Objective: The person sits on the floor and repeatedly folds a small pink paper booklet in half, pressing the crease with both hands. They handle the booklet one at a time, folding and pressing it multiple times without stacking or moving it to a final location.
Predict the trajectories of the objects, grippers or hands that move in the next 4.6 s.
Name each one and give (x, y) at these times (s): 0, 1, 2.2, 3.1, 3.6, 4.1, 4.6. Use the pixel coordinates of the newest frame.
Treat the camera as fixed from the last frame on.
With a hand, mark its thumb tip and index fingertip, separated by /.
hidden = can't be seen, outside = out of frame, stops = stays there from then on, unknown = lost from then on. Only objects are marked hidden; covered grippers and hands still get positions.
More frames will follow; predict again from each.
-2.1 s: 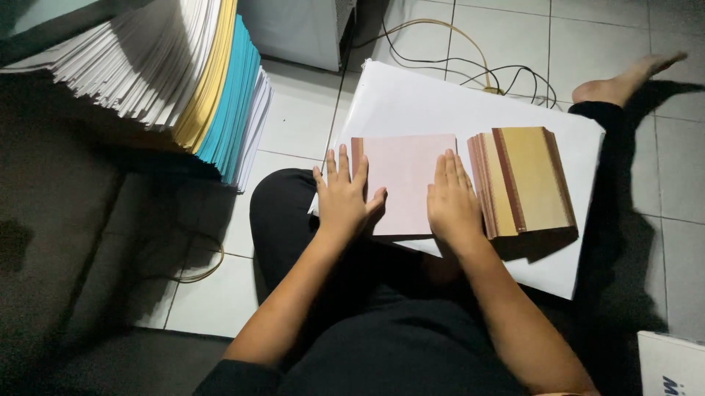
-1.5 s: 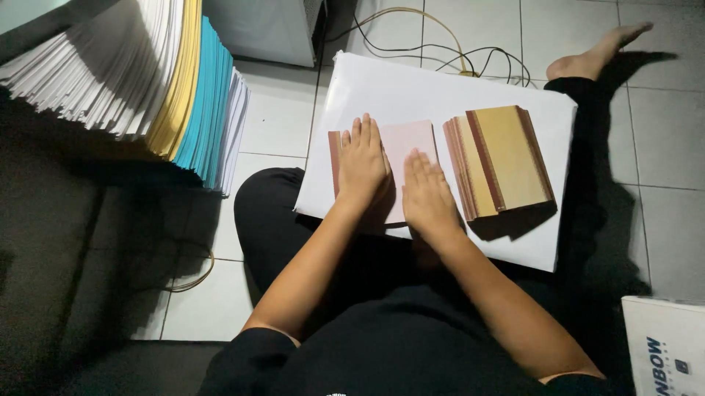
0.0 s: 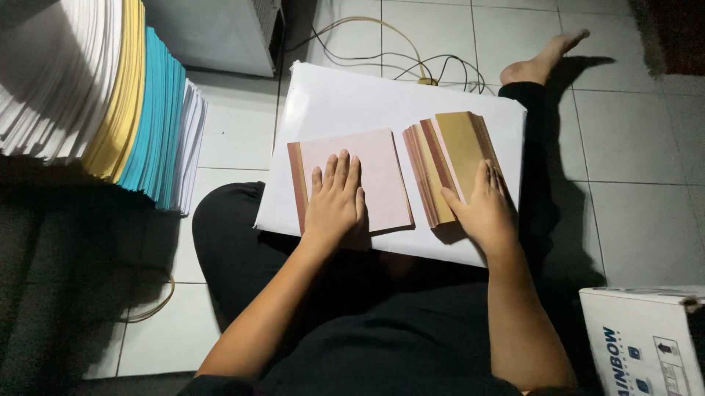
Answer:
pink and gold folded paper: (463, 163) (354, 183) (352, 185) stops
left hand: (361, 190)/(356, 158) (302, 186)/(288, 160) (324, 198)/(300, 163) (358, 161)/(351, 133) (353, 159)/(346, 132) (360, 197)/(359, 165) (362, 201)/(359, 163)
right hand: (440, 192)/(483, 165) (391, 195)/(403, 167) (351, 211)/(343, 185) (373, 193)/(375, 162) (369, 188)/(370, 154) (366, 189)/(371, 156) (450, 190)/(481, 159)

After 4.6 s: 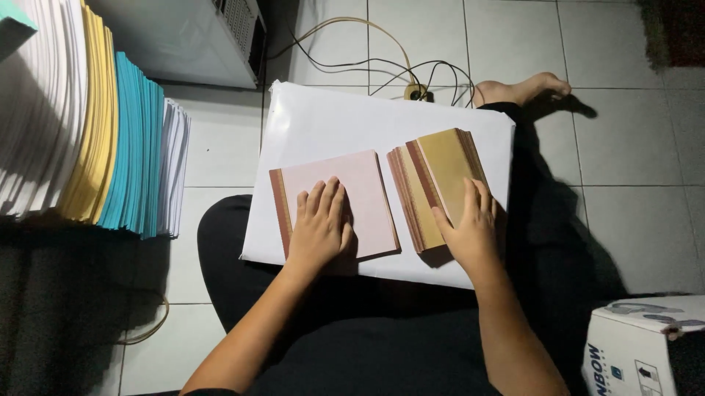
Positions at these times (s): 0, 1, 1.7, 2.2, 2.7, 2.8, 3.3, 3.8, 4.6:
pink and gold folded paper: (447, 185) (342, 203) (336, 207) stops
left hand: (346, 224)/(342, 186) (289, 216)/(269, 185) (315, 228)/(287, 188) (318, 229)/(287, 187) (330, 191)/(332, 156) (326, 192)/(329, 157) (324, 192)/(326, 156) (349, 228)/(349, 194) (329, 180)/(323, 151)
right hand: (434, 212)/(466, 179) (380, 215)/(386, 194) (378, 218)/(384, 195) (335, 202)/(330, 173) (349, 199)/(353, 167) (348, 203)/(350, 171) (346, 189)/(358, 158) (357, 208)/(366, 176) (352, 198)/(364, 166)

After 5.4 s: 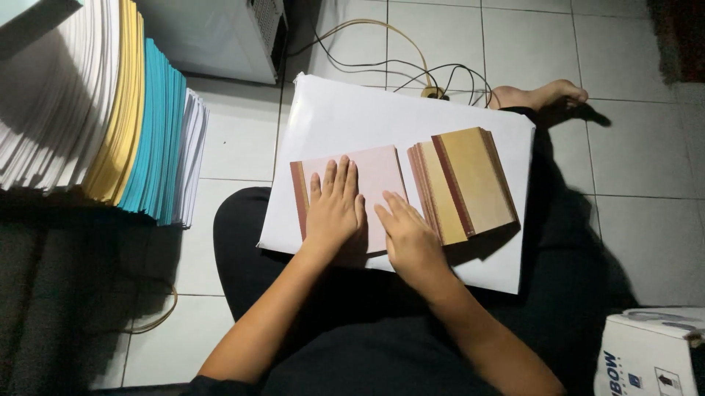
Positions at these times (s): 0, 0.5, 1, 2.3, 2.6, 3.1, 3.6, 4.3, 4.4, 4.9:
pink and gold folded paper: (473, 181) (472, 180) (430, 152) (354, 203) stops
left hand: (361, 197)/(352, 164) (358, 195)/(353, 164) (310, 199)/(308, 171) (329, 226)/(307, 183) (330, 226)/(309, 184) (343, 216)/(342, 176) (357, 193)/(352, 154) (359, 197)/(356, 165) (363, 186)/(354, 154) (367, 220)/(357, 183)
right hand: (388, 228)/(375, 206) (454, 206)/(487, 181) (478, 180)/(471, 191) (398, 218)/(409, 192) (367, 227)/(358, 200) (367, 215)/(356, 185) (376, 220)/(379, 187) (376, 196)/(373, 167) (376, 197)/(372, 167) (399, 211)/(390, 187)

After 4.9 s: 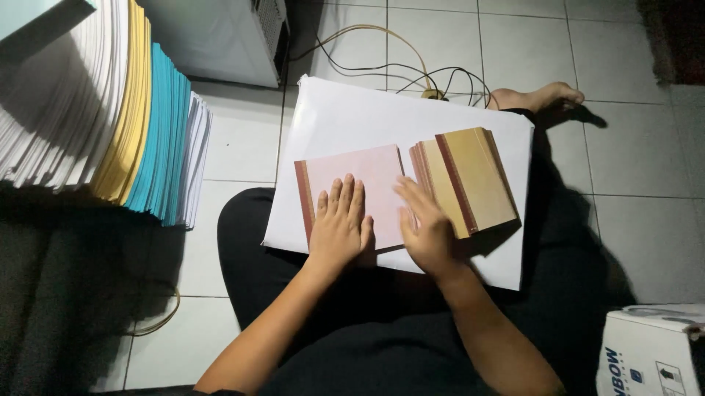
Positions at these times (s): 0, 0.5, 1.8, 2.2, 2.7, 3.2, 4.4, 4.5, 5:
pink and gold folded paper: (475, 181) (475, 179) (357, 202) stops
left hand: (370, 219)/(360, 182) (368, 219)/(359, 184) (312, 212)/(297, 176) (322, 211)/(302, 179) (326, 213)/(300, 179) (328, 209)/(303, 177) (366, 201)/(361, 168) (370, 226)/(368, 191) (367, 203)/(358, 170)
right hand: (402, 209)/(393, 186) (463, 202)/(493, 179) (406, 217)/(411, 188) (406, 218)/(412, 191) (383, 229)/(395, 191) (364, 191)/(361, 163) (372, 209)/(378, 176) stops

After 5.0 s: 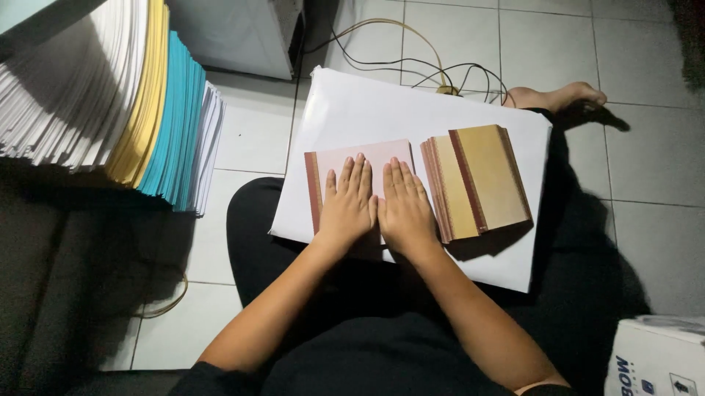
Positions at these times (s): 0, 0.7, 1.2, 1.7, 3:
pink and gold folded paper: (487, 178) (482, 179) (484, 139) (366, 196) (363, 198)
left hand: (375, 198)/(367, 164) (373, 199)/(365, 165) (343, 195)/(344, 168) (332, 209)/(315, 174) (355, 190)/(357, 155)
right hand: (381, 201)/(386, 168) (463, 208)/(506, 187) (521, 175)/(510, 187) (406, 214)/(411, 194) (365, 199)/(364, 167)

